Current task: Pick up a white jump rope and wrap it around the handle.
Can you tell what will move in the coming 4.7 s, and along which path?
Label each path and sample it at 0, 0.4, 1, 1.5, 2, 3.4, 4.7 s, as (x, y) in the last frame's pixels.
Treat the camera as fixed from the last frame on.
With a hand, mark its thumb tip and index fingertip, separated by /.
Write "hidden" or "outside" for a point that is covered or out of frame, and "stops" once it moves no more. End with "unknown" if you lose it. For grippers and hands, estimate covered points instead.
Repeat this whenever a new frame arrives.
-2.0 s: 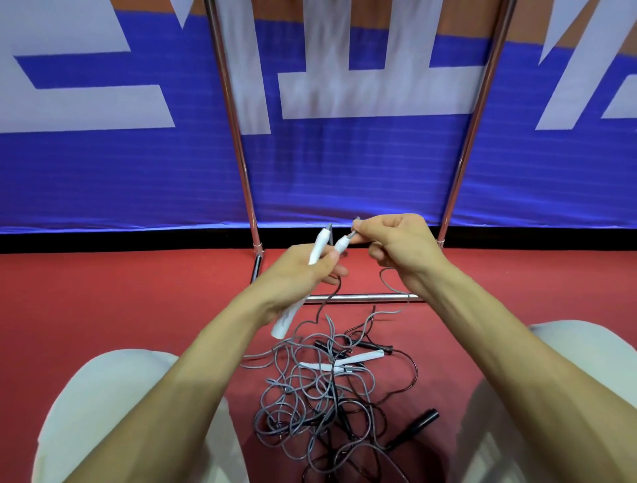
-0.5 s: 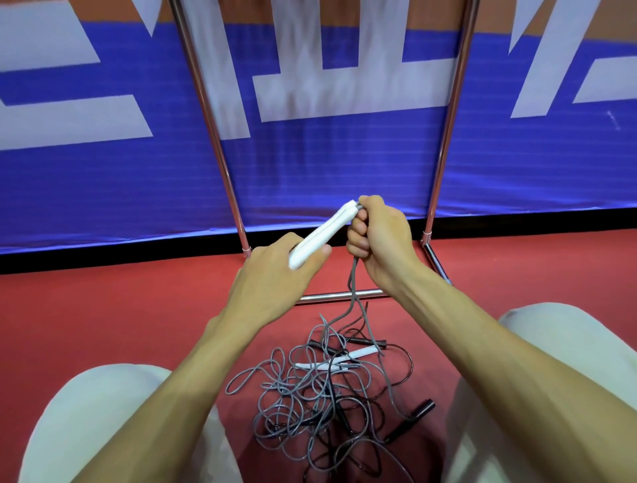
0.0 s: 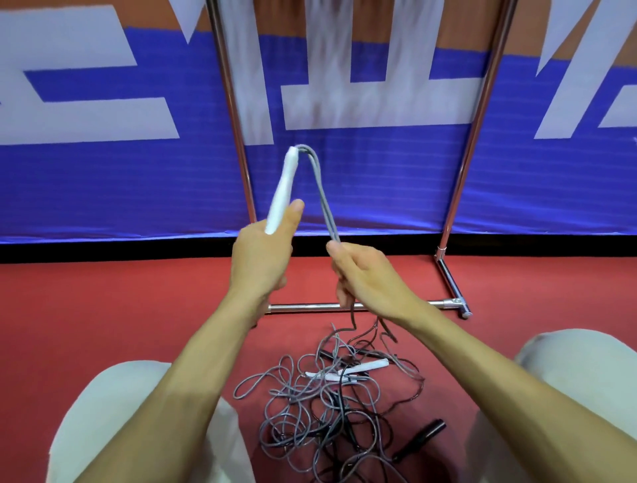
white-handled jump rope with gray cord: (285, 194) (245, 196) (318, 240) (385, 287) (335, 241) (372, 262) (356, 285)
left hand: (298, 197)/(289, 243) (254, 188)/(271, 229) (316, 237)/(301, 266) (367, 275)/(344, 302) (303, 240)/(311, 245) (351, 290)/(359, 279) (350, 311)/(330, 292)
right hand: (329, 242)/(345, 273) (301, 292)/(320, 321) (340, 262)/(350, 274) (360, 252)/(374, 244) (320, 286)/(331, 303) (378, 217)/(383, 236) (361, 241)/(355, 241)

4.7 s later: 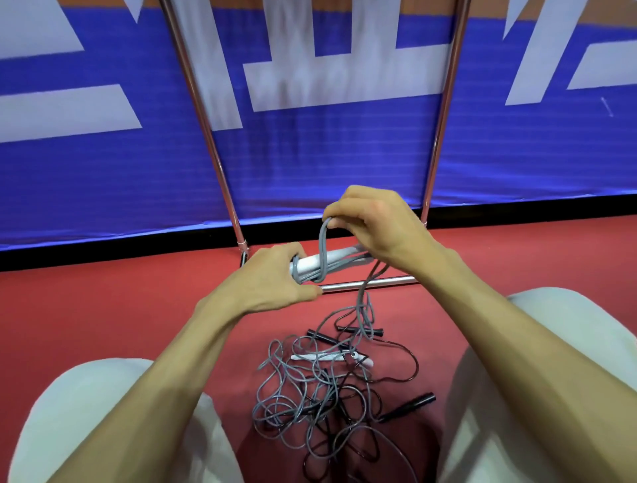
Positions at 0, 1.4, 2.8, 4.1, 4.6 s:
white-handled jump rope with gray cord: (326, 263) (270, 214) (283, 203) (328, 264) (274, 209)
left hand: (323, 290)/(302, 273) (266, 236)/(248, 222) (269, 214)/(280, 208) (324, 282)/(315, 279) (275, 219)/(270, 224)
right hand: (327, 218)/(323, 219) (324, 265)/(325, 272) (307, 260)/(331, 284) (321, 241)/(353, 249) (315, 286)/(333, 293)

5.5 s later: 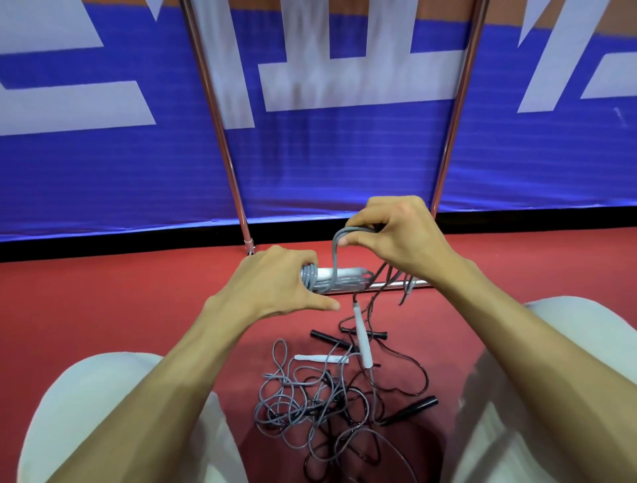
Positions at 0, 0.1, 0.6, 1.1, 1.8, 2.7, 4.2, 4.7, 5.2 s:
white-handled jump rope with gray cord: (331, 279) (337, 285) (323, 249) (265, 201) (259, 200) (304, 224) (343, 274) (304, 220) (295, 250)
left hand: (340, 301)/(308, 276) (344, 302)/(311, 280) (316, 260)/(322, 256) (263, 207)/(269, 209) (262, 208)/(253, 214) (303, 228)/(296, 235) (356, 292)/(329, 289) (312, 232)/(318, 218) (301, 267)/(284, 244)
right hand: (334, 237)/(340, 232) (332, 238)/(346, 234) (336, 248)/(346, 257) (326, 285)/(318, 276) (309, 280)/(317, 291) (287, 286)/(296, 282) (333, 240)/(338, 239) (329, 224)/(349, 270) (324, 259)/(335, 260)

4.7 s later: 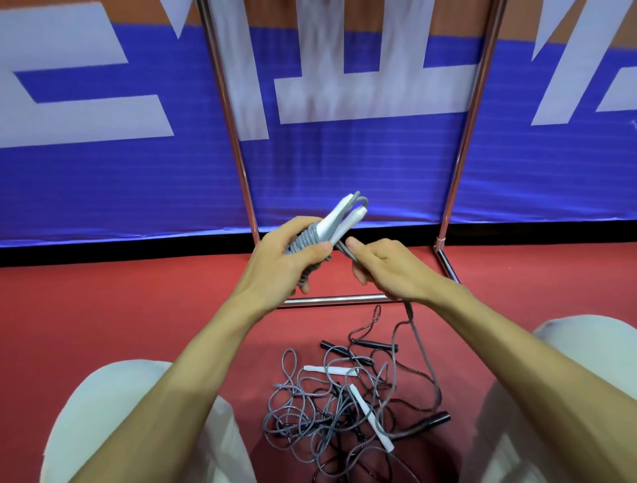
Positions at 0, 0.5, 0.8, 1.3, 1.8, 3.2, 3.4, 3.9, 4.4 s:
white-handled jump rope with gray cord: (320, 232) (310, 262) (339, 290) (332, 250) (316, 251) (307, 238) (306, 246) (333, 298) (337, 259)
left hand: (329, 244)/(335, 231) (316, 278)/(299, 255) (346, 310)/(336, 288) (346, 257)/(343, 231) (331, 262)/(315, 247) (327, 244)/(316, 237) (317, 256)/(301, 242) (355, 319)/(335, 296) (369, 264)/(348, 257)
right hand: (345, 237)/(363, 283) (340, 271)/(350, 272) (343, 254)/(354, 246) (358, 239)/(355, 255) (345, 286)/(369, 299) (335, 274)/(361, 293) (347, 263)/(360, 270) (339, 272)/(352, 269) (374, 247)/(361, 247)

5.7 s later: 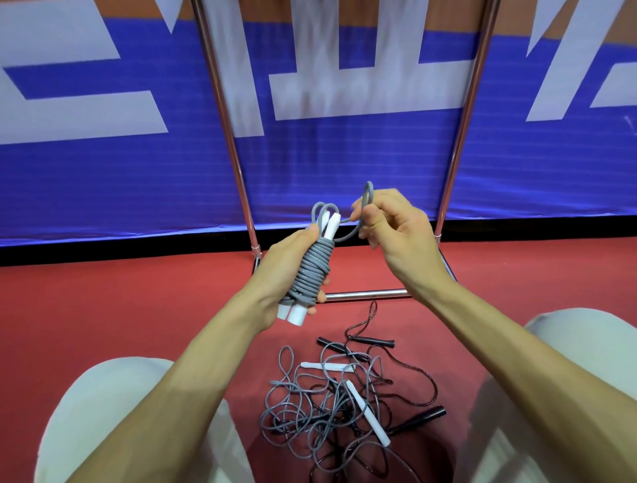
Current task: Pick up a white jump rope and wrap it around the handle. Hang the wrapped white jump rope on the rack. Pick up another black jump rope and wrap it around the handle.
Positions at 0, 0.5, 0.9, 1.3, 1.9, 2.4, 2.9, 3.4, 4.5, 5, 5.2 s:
white-handled jump rope with gray cord: (314, 267) (321, 273) (333, 278) (333, 260) (338, 271) (374, 209) (409, 5) outside outside hidden hidden
left hand: (321, 224)/(333, 246) (330, 230)/(343, 239) (339, 239)/(351, 251) (355, 250)/(354, 254) (352, 275)/(352, 272) (359, 150)/(374, 164) outside outside outside (352, 268)/(361, 261) (340, 303)/(349, 299)
right hand: (362, 202)/(351, 219) (342, 229)/(344, 241) (350, 241)/(366, 257) (352, 248)/(367, 236) (365, 214)/(367, 225) (376, 119)/(385, 138) outside outside outside (392, 227)/(388, 221) (386, 273)/(383, 273)

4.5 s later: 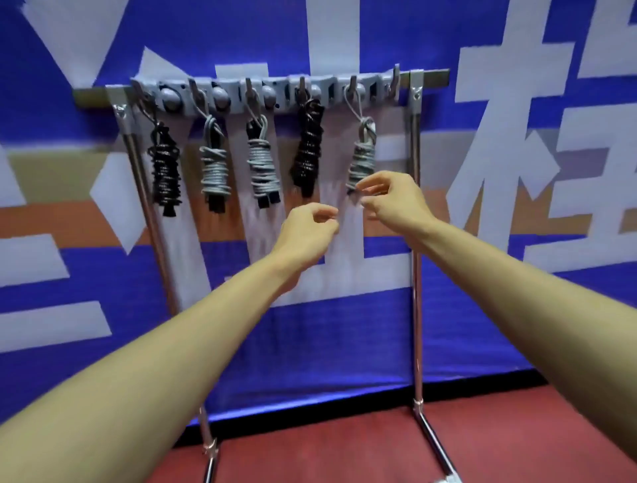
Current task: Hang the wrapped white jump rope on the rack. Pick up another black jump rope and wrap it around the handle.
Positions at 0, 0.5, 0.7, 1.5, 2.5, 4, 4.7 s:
left hand: (331, 231)/(338, 214) outside outside outside outside outside outside
right hand: (366, 203)/(356, 189) outside/(356, 481) outside outside outside (339, 474)/outside outside

